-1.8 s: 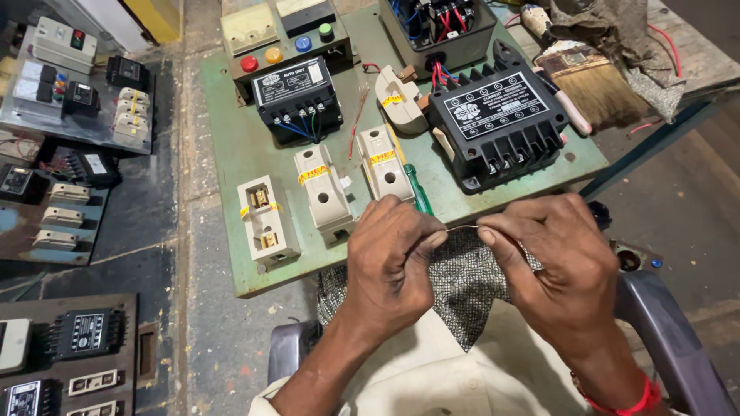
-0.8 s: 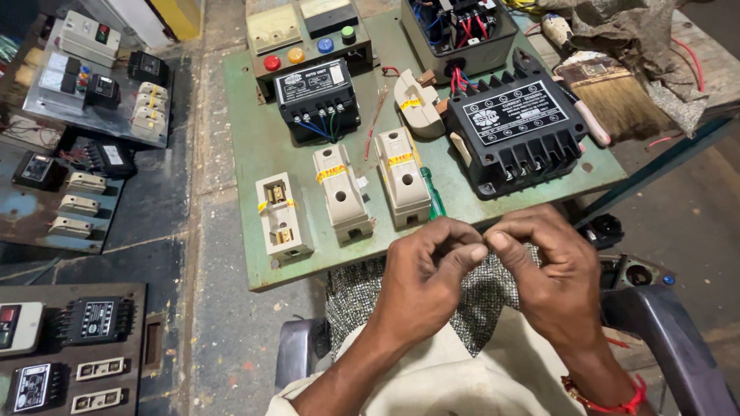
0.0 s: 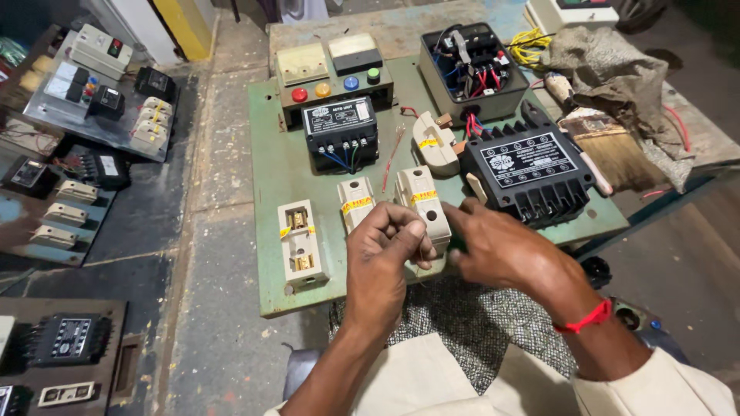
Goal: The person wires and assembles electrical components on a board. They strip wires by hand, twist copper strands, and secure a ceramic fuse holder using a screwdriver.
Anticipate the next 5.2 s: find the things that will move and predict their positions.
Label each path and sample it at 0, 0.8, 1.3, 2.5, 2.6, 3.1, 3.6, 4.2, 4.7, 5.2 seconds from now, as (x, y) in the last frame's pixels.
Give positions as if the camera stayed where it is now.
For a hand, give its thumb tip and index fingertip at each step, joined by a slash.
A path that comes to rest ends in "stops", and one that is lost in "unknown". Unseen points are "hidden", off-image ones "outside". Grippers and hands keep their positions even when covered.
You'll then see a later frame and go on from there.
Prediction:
green-handled screwdriver with yellow shaft: hidden (448, 104) (422, 125) (481, 230) (488, 236) (498, 307) (481, 309) (482, 315) (501, 327) (501, 337)
white ceramic fuse carrier with copper prongs: (435, 143) (435, 143) (433, 153) (443, 250) (426, 257) (373, 287) (348, 293) (348, 297) (351, 300) (357, 303)
left hand: (420, 222)/(421, 228) (368, 180)/(370, 183) (369, 194)/(367, 198) (439, 215)/(449, 205) (401, 219)/(432, 216) (353, 258)/(374, 243) (337, 273)/(344, 249) (341, 281)/(344, 253) (366, 299)/(348, 258) (373, 304)/(351, 260)
right hand: (455, 256)/(443, 201) (454, 124)/(456, 108) (425, 169)/(451, 138) (448, 261)/(465, 234) (461, 256)/(462, 238) (513, 326)/(522, 295) (496, 332)/(504, 301) (498, 341)/(504, 307) (519, 344)/(514, 309) (502, 360)/(515, 309)

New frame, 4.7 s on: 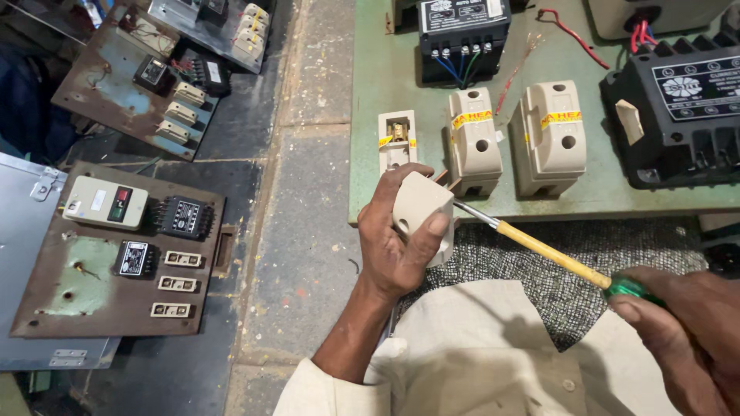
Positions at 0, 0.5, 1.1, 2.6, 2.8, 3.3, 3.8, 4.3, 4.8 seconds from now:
green-handled screwdriver with yellow shaft: (602, 282) (605, 291) (606, 300) (596, 303) (599, 293) (602, 303) (606, 308) (722, 182) (593, 149)
white ceramic fuse carrier with copper prongs: (425, 216) (432, 220) (432, 225) (431, 224) (430, 225) (432, 224) (435, 228) (462, 235) (537, 253)
left hand: (444, 217)/(427, 170) (451, 223)/(431, 172) (436, 216)/(430, 176) (448, 228)/(430, 178) (449, 230)/(431, 178) (449, 230)/(431, 179) (452, 233)/(435, 185) (445, 209)/(468, 177) (506, 188)/(569, 196)
right hand: (616, 306)/(620, 267) (593, 318)/(627, 265) (598, 324)/(620, 288) (600, 316)/(614, 285) (601, 318)/(610, 286) (600, 320)/(621, 287) (595, 338)/(627, 294) (739, 230)/outside (596, 181)/(613, 136)

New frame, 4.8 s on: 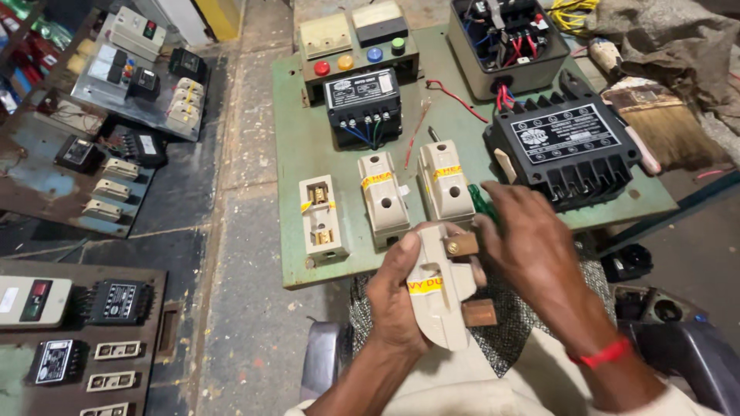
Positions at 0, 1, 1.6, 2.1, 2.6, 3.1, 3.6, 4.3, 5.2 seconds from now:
thin copper wire strand: hidden hidden hidden (532, 247) (504, 258) (478, 269) (480, 277) (486, 270) (485, 267)
white ceramic fuse carrier with copper prongs: (439, 287) (436, 310) (444, 308) (427, 292) (456, 308) (445, 288) (450, 290) (459, 300) (464, 298)
left hand: (405, 237)/(458, 235) (405, 259)/(464, 259) (414, 250)/(466, 258) (400, 250)/(430, 244) (462, 291)/(467, 245) (466, 291)/(452, 238) (474, 294)/(458, 242) (475, 292)/(463, 244) (483, 297)/(467, 248)
right hand: (484, 217)/(488, 181) (494, 283)/(470, 257) (498, 264)/(496, 254) (617, 233)/(610, 226) (485, 275)/(479, 263) (506, 269)/(490, 264) (488, 276)/(481, 274) (518, 261)/(495, 259) (498, 266)/(488, 269)

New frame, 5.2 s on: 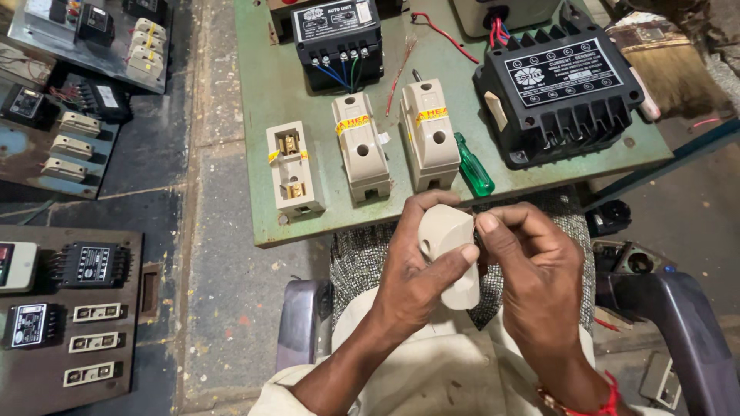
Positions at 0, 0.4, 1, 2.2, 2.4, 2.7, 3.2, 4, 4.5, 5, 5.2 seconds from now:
thin copper wire strand: (475, 222) (475, 222) hidden (473, 244) (473, 244) (471, 235) (464, 234) (455, 249) (458, 254) (462, 253) (464, 255)
white ceramic fuse carrier with copper prongs: (451, 255) (449, 255) (426, 256) (440, 280) (441, 279) (438, 276) (425, 265) (432, 273) stops
left hand: (473, 253)/(456, 201) (471, 249)/(454, 200) (439, 233)/(441, 210) (469, 248)/(473, 238) (468, 247)/(472, 240) (462, 243)/(466, 236) (448, 239)/(451, 231) (415, 243)/(429, 213) (419, 248)/(429, 213) (419, 246)/(431, 214) (421, 240)/(438, 217)
right hand: (489, 221)/(478, 224) (493, 243)/(485, 226) (513, 232)/(503, 227) (479, 252)/(475, 230) (477, 251)/(475, 230) (484, 246)/(482, 228) (484, 252)/(483, 237) (477, 264)/(476, 247) (475, 265)/(474, 247) (479, 264)/(478, 253) (482, 265)/(482, 259)

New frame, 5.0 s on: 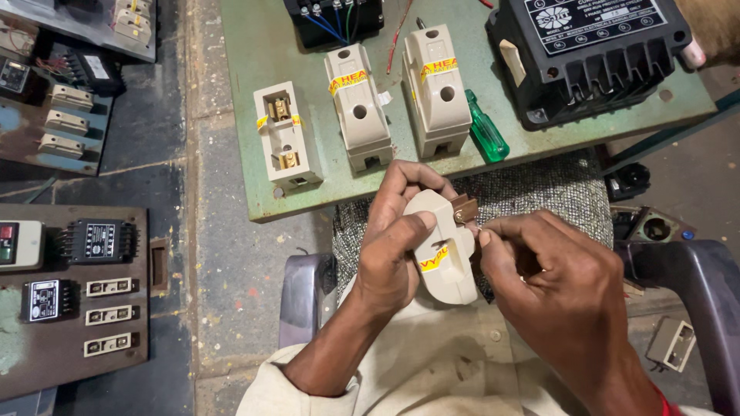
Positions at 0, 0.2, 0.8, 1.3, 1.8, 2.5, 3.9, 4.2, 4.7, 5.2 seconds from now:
green-handled screwdriver with yellow shaft: (472, 99) (472, 99) (472, 99) (472, 99) (472, 99) (562, 198) (497, 232) (495, 250) (499, 243) (506, 241)
white ceramic fuse carrier with copper prongs: (443, 248) (445, 250) (444, 249) (439, 246) (422, 243) (340, 225) (324, 226) (325, 230) (328, 229) (318, 230)
left hand: (424, 221)/(437, 184) (425, 214)/(445, 187) (422, 217)/(448, 183) (415, 220)/(440, 172) (396, 212)/(424, 167) (293, 195)/(320, 167) (286, 201)/(307, 168) (287, 207)/(304, 174) (286, 202)/(303, 170) (292, 211)/(307, 178)
right hand: (491, 239)/(490, 227) (495, 240)/(495, 234) (501, 235)/(496, 232) (497, 237)/(483, 236) (477, 158)/(502, 107) (587, 234)/(583, 222) (558, 259)/(567, 247) (535, 276)/(551, 267) (542, 271)/(553, 255) (548, 268)/(554, 245)

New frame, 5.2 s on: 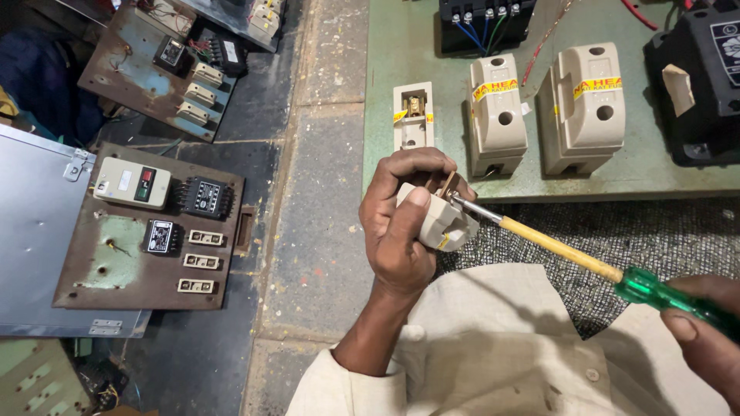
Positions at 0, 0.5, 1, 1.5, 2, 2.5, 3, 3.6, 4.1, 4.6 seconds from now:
green-handled screwdriver with yellow shaft: (614, 275) (605, 283) (600, 284) (602, 279) (593, 283) (584, 292) (573, 277) (582, 274) (598, 280) (597, 287)
white ceramic fuse carrier with copper prongs: (441, 221) (440, 226) (437, 226) (431, 225) (431, 225) (435, 226) (442, 226) (449, 225) (461, 223) (461, 227)
left hand: (420, 197)/(438, 167) (424, 206)/(441, 175) (424, 208)/(439, 182) (420, 208)/(436, 182) (422, 209)/(438, 183) (428, 211)/(442, 183) (436, 207)/(454, 175) (434, 189)/(451, 162) (443, 192)/(461, 163) (451, 193)/(469, 164)
right hand: (660, 316)/(670, 292) (634, 304)/(637, 283) (597, 316)/(621, 275) (595, 298)/(610, 282) (596, 310)/(610, 270) (588, 309)/(582, 271) (593, 320)/(578, 283) (596, 315)/(577, 271) (605, 320)/(594, 268) (594, 316)/(595, 275)

